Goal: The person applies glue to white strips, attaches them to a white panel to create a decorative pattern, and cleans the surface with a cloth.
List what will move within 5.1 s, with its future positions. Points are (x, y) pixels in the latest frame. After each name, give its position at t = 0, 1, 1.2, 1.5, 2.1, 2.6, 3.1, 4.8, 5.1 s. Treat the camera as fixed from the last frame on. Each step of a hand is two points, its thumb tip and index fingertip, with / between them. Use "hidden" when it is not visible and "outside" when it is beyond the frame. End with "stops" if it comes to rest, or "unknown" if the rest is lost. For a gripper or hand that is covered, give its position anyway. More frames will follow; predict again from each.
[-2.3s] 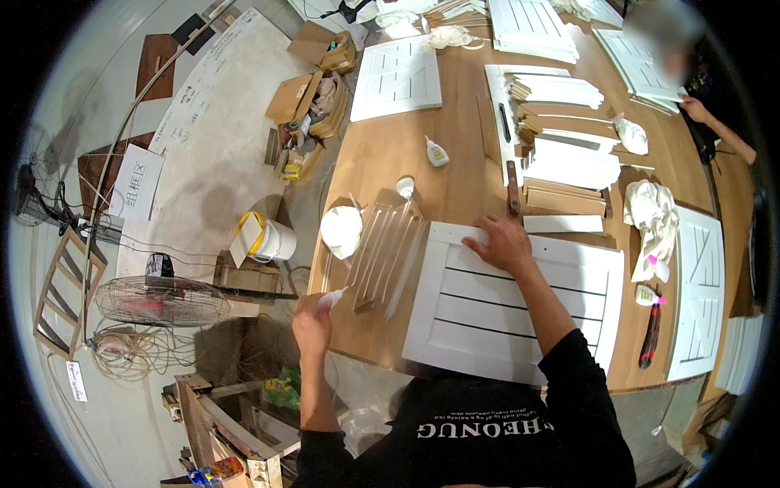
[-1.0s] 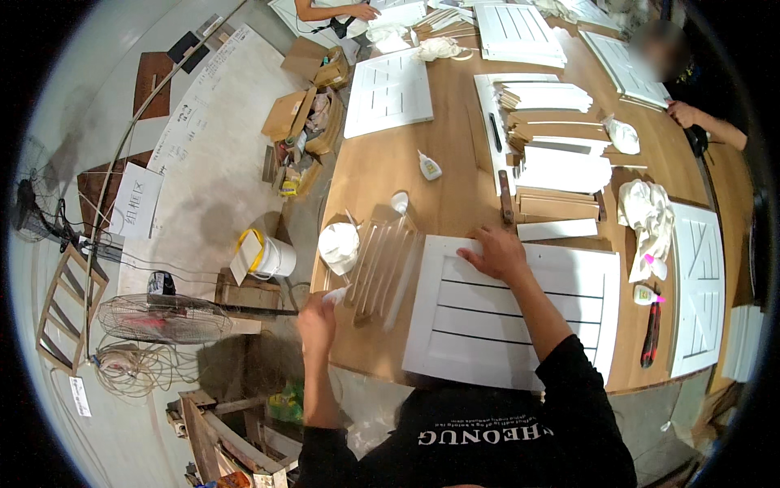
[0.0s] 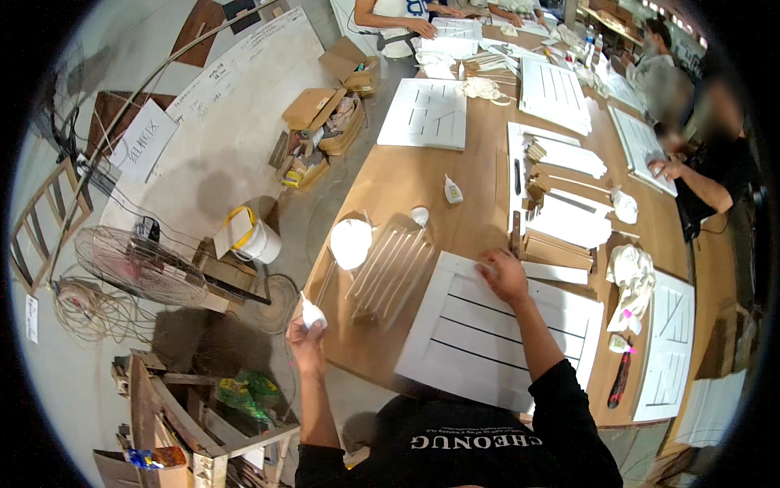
small white glue bottle: (312, 314) (312, 324) (318, 327) (324, 326) (336, 337) stops
white strip with pointed ends: hidden hidden hidden hidden hidden (394, 286) (411, 289) (560, 369) (548, 369)
white grooved door panel: (500, 332) (496, 331) (496, 330) (490, 322) (511, 319) (504, 323) (494, 337) stops
left hand: (318, 322)/(309, 315) (321, 322)/(304, 320) (326, 328)/(310, 326) (333, 328)/(321, 328) (384, 345)/(374, 342) (384, 329)/(378, 326) (372, 332)/(373, 339) (518, 351)/(534, 345) (521, 355)/(539, 345)
right hand: (482, 266)/(486, 255) (566, 367)/(583, 348) (568, 365)/(586, 345) (565, 361)/(580, 344) (600, 345)/(596, 347) (598, 351)/(596, 348) (577, 357)/(577, 349) (579, 390)/(591, 374) (566, 402)/(575, 390)

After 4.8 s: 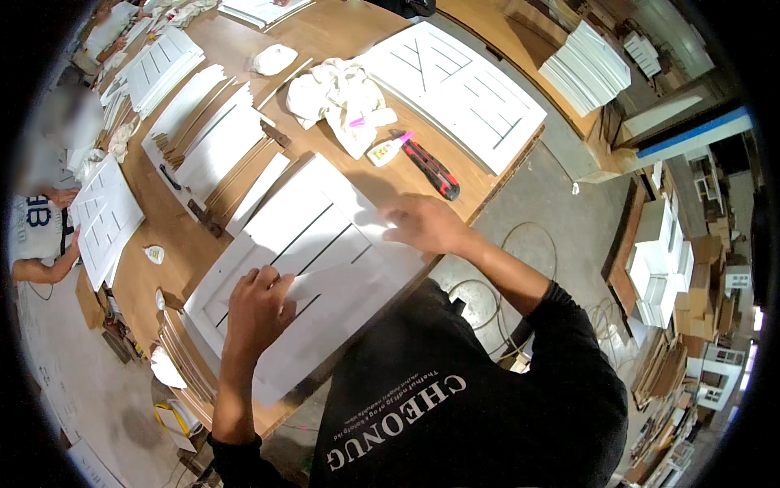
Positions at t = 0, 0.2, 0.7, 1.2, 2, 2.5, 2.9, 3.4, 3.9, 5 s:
white strip with pointed ends: (341, 259) (335, 269) (334, 264) (335, 262) (338, 263) (338, 262) (335, 257) (338, 258) (335, 257) (326, 258)
left hand: (286, 302)/(289, 281) (298, 295)/(298, 269) (306, 285)/(311, 263) (306, 279)/(313, 256) (316, 277)/(325, 254) (318, 271)/(325, 252) (319, 267)/(320, 260) (322, 267)/(322, 260) (324, 267)/(323, 257) (265, 264)/(257, 246)
right hand: (388, 243)/(382, 216) (401, 256)/(397, 235) (402, 255)/(396, 227) (390, 255)/(381, 216) (385, 256)/(383, 218) (384, 259)/(384, 216) (383, 260)/(384, 212) (381, 260)/(385, 209) unknown

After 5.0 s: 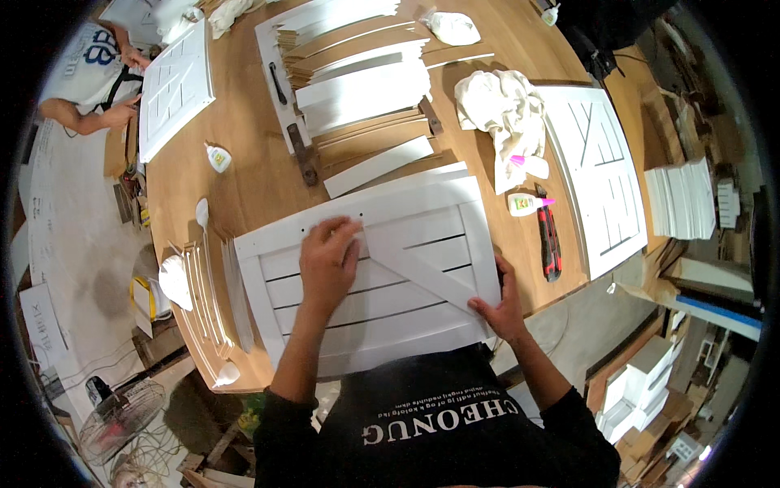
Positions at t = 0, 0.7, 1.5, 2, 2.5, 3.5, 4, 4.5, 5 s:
white strip with pointed ends: (420, 273) (407, 258) (405, 259) (399, 256) (401, 259) (408, 261) (414, 271) (406, 267) (404, 257)
white grooved door panel: (369, 278) (367, 282) (367, 282) (367, 282) (367, 282) (367, 282) (388, 276) (379, 271) (368, 263)
left hand: (355, 247)/(357, 225) (357, 227)/(357, 217) (358, 239)/(366, 229) (360, 237)/(356, 216) (369, 241)/(357, 215) (370, 236)/(355, 197) (360, 233)/(351, 194) (348, 226)/(344, 191) (352, 222)/(345, 187)
right hand: (470, 303)/(495, 258) (407, 279)/(419, 244) (408, 277)/(418, 250) (406, 279)/(409, 252) (403, 279)/(408, 256) (429, 268)/(445, 226) (459, 302)/(496, 257) (451, 296)/(488, 246) (454, 288)/(486, 233)

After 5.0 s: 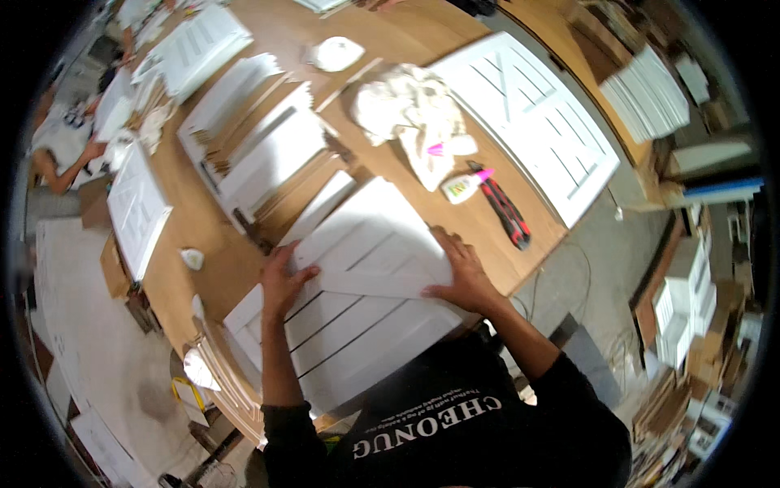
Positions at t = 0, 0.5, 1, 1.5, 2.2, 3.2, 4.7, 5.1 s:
white strip with pointed ends: (369, 284) (379, 276) (386, 269) (388, 266) (372, 263) (375, 288) (377, 275) (364, 269)
white grooved door panel: (345, 300) (346, 304) (350, 299) (351, 296) (338, 276) (343, 302) stops
left hand: (316, 271)/(298, 244) (328, 264)/(306, 241) (332, 260)/(313, 238) (336, 262)/(316, 239) (316, 254)/(302, 226) (321, 279)/(304, 250) (324, 268)/(310, 240) (305, 251)/(287, 236)
right hand: (427, 295)/(437, 231) (433, 288)/(442, 225) (436, 283)/(444, 220) (439, 278)/(447, 217) (417, 281)/(429, 217) (430, 298)/(435, 230) (429, 281)/(431, 219) (396, 265)/(349, 209)

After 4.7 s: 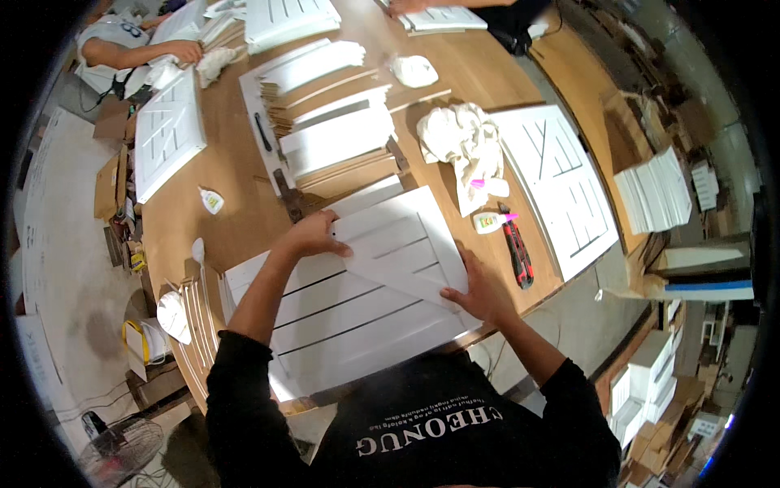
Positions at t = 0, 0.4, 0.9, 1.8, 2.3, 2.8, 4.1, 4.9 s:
left hand: (347, 255)/(338, 226) (339, 232)/(325, 212) (386, 284)/(376, 258) (376, 291)/(365, 260) (441, 325)/(443, 296) (442, 324)/(437, 298) (453, 329)/(456, 290) (445, 305)/(453, 278)
right hand: (443, 295)/(459, 241) (419, 271)/(397, 208) (424, 269)/(380, 217) (417, 278)/(372, 213) (403, 285)/(366, 217) (404, 285)/(365, 214) (399, 282)/(363, 219) (377, 261)/(355, 222)

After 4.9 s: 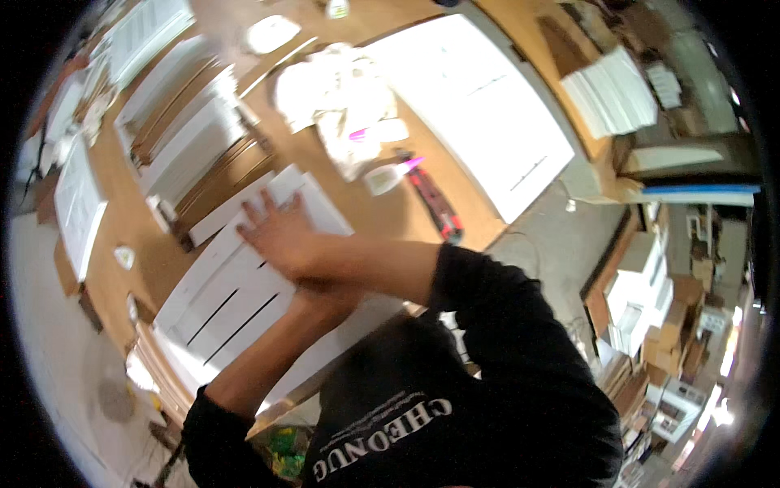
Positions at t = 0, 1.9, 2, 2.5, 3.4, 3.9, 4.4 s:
small white glue bottle: hidden (231, 313) (234, 300) (239, 290) (238, 284) (243, 295) (246, 293)
left hand: (360, 287)/(362, 253) (232, 327)/(215, 317) (233, 314)/(221, 305) (232, 301)/(225, 296) (235, 301)/(226, 294) (238, 307)/(231, 303) (237, 306)/(230, 301)
right hand: (275, 261)/(240, 228) (321, 277)/(250, 263) stops

